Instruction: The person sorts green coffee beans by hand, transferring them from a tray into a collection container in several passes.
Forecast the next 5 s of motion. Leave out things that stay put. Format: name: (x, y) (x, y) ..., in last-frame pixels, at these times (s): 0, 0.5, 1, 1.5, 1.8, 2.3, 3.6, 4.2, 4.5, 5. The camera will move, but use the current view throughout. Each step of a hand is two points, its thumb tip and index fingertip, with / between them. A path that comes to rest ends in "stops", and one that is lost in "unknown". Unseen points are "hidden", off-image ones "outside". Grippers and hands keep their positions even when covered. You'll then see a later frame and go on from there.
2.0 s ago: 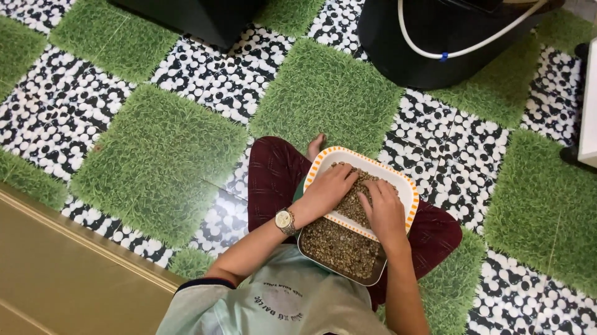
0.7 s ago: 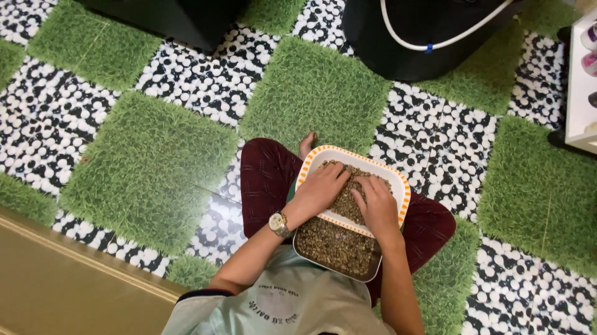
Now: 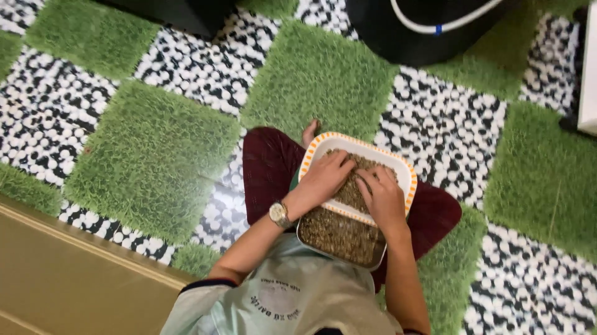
pinch of green coffee beans: hidden hidden hidden hidden hidden hidden hidden (336, 179) (339, 160) hidden
pinch of green coffee beans: hidden hidden hidden hidden hidden hidden hidden (389, 201) (392, 188) hidden
left hand: (344, 171)/(350, 165) (356, 224)/(344, 228) (336, 219)/(346, 210) (341, 223)/(344, 211) (342, 224)/(343, 206) (339, 224)/(343, 207) (333, 225)/(344, 216) (333, 178)/(340, 178) (338, 162)/(337, 159) (332, 197)/(326, 196)
right hand: (358, 179)/(360, 175) (367, 199)/(367, 190) (351, 229)/(356, 218) (350, 231)/(357, 222) (352, 231)/(361, 217) (352, 230)/(360, 218) (355, 231)/(357, 227) (391, 202)/(390, 199) (395, 192)/(396, 187) (374, 218)/(382, 218)

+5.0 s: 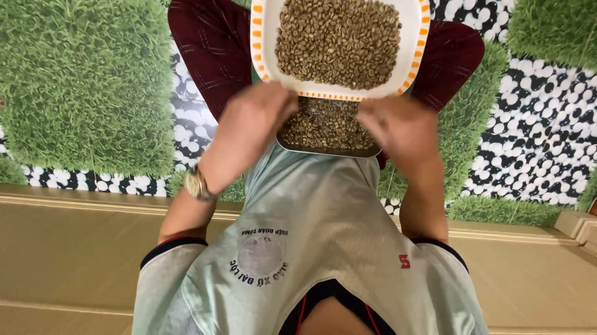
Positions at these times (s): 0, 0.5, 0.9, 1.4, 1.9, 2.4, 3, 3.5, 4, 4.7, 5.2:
pinch of green coffee beans: hidden hidden hidden hidden hidden (298, 49) (299, 20) hidden hidden hidden hidden
left hand: (297, 99)/(288, 99) (297, 107)/(296, 117) (297, 107)/(301, 112) (299, 107)/(303, 111) (296, 118)/(302, 119) (285, 57)/(294, 53) (285, 33)/(293, 19) (315, 101)/(310, 99) (306, 139)/(308, 134) (322, 136)/(329, 109) (331, 141)/(340, 125)
right hand: (358, 112)/(370, 110) (329, 126)/(331, 117) (326, 120)/(327, 115) (330, 121)/(325, 118) (330, 121)/(322, 115) (336, 119)/(324, 111) (341, 120)/(321, 110) (355, 114)/(349, 108) (373, 116)/(376, 103) (340, 149)/(347, 118) (342, 139)/(336, 128)

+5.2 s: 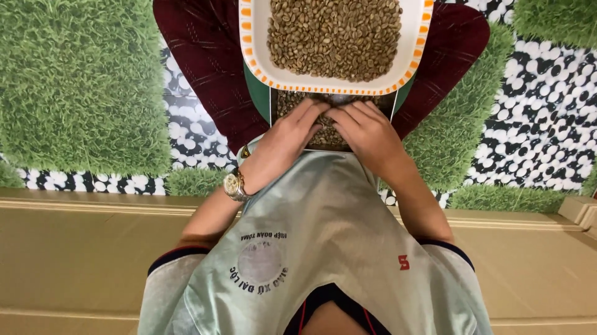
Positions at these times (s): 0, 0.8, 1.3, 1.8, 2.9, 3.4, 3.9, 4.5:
left hand: (321, 122)/(330, 104) (305, 122)/(327, 111) (322, 126)/(322, 117) (330, 121)/(321, 119) outside outside (307, 97)/(308, 91) (314, 99)/(317, 88)
right hand: (334, 119)/(327, 108) (334, 124)/(331, 114) (332, 126)/(331, 122) (334, 125)/(336, 121) (372, 52)/(375, 43) (341, 106)/(341, 95) (338, 112)/(341, 99) (332, 105)/(333, 94)

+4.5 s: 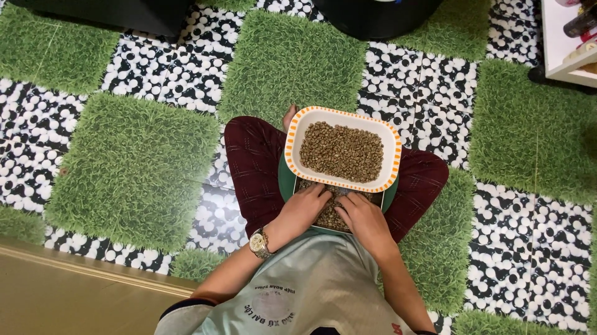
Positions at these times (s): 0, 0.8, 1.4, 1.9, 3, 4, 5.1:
pinch of green coffee beans: hidden hidden (331, 201) (321, 188) hidden hidden hidden
left hand: (325, 203)/(328, 196) (328, 207)/(323, 205) (329, 201)/(330, 198) (317, 188)/(319, 186) (312, 207)/(314, 202) (311, 208)/(313, 206) (317, 199)/(320, 196)
right hand: (339, 207)/(340, 200) (337, 208)/(340, 205) (341, 204)/(342, 202) (345, 200)/(348, 198) (328, 214)/(330, 203) (327, 218)/(329, 213) (335, 205)/(338, 199)

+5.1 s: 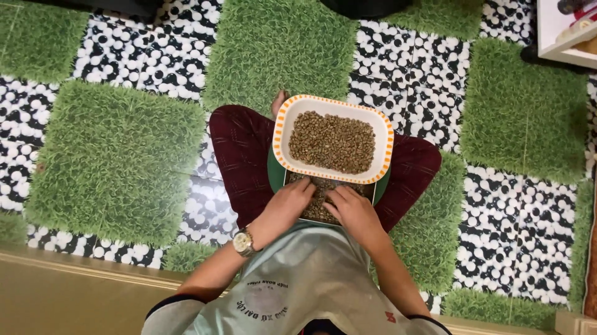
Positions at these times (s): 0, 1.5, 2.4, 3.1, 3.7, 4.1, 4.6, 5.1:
pinch of green coffee beans: hidden (318, 186) hidden hidden hidden hidden (302, 159) (293, 142)
pinch of green coffee beans: hidden (328, 202) hidden hidden hidden hidden (331, 168) hidden
left hand: (309, 194)/(311, 191) (316, 189)/(319, 183) (306, 198)/(303, 188) (309, 203)/(310, 195) (308, 201)/(311, 194) (306, 201)/(309, 195) (299, 167)/(301, 166) (288, 157)/(291, 151)
right hand: (327, 201)/(329, 195) (330, 201)/(328, 201) (319, 188)/(324, 183) (321, 204)/(323, 195) (320, 201)/(322, 197) (326, 204)/(326, 201) (333, 170)/(336, 170) (315, 216)/(317, 205)

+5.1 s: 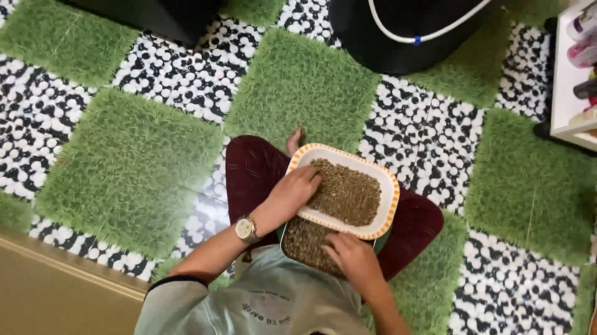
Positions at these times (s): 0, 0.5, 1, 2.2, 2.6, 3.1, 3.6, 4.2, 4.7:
left hand: (310, 187)/(314, 182) (326, 201)/(328, 195) (318, 230)/(320, 226) (321, 168)/(324, 166) (302, 165)/(308, 159) (316, 166)/(320, 167) (316, 166)/(320, 164) (312, 165)/(315, 164) (326, 177)/(324, 176)
right hand: (327, 249)/(330, 239) (328, 251)/(329, 244) (339, 246)/(341, 243) (329, 250)/(334, 243) (339, 242)/(336, 232) (366, 228)/(368, 217) (343, 225)/(339, 217) (349, 234)/(351, 226) (344, 252)/(346, 244)

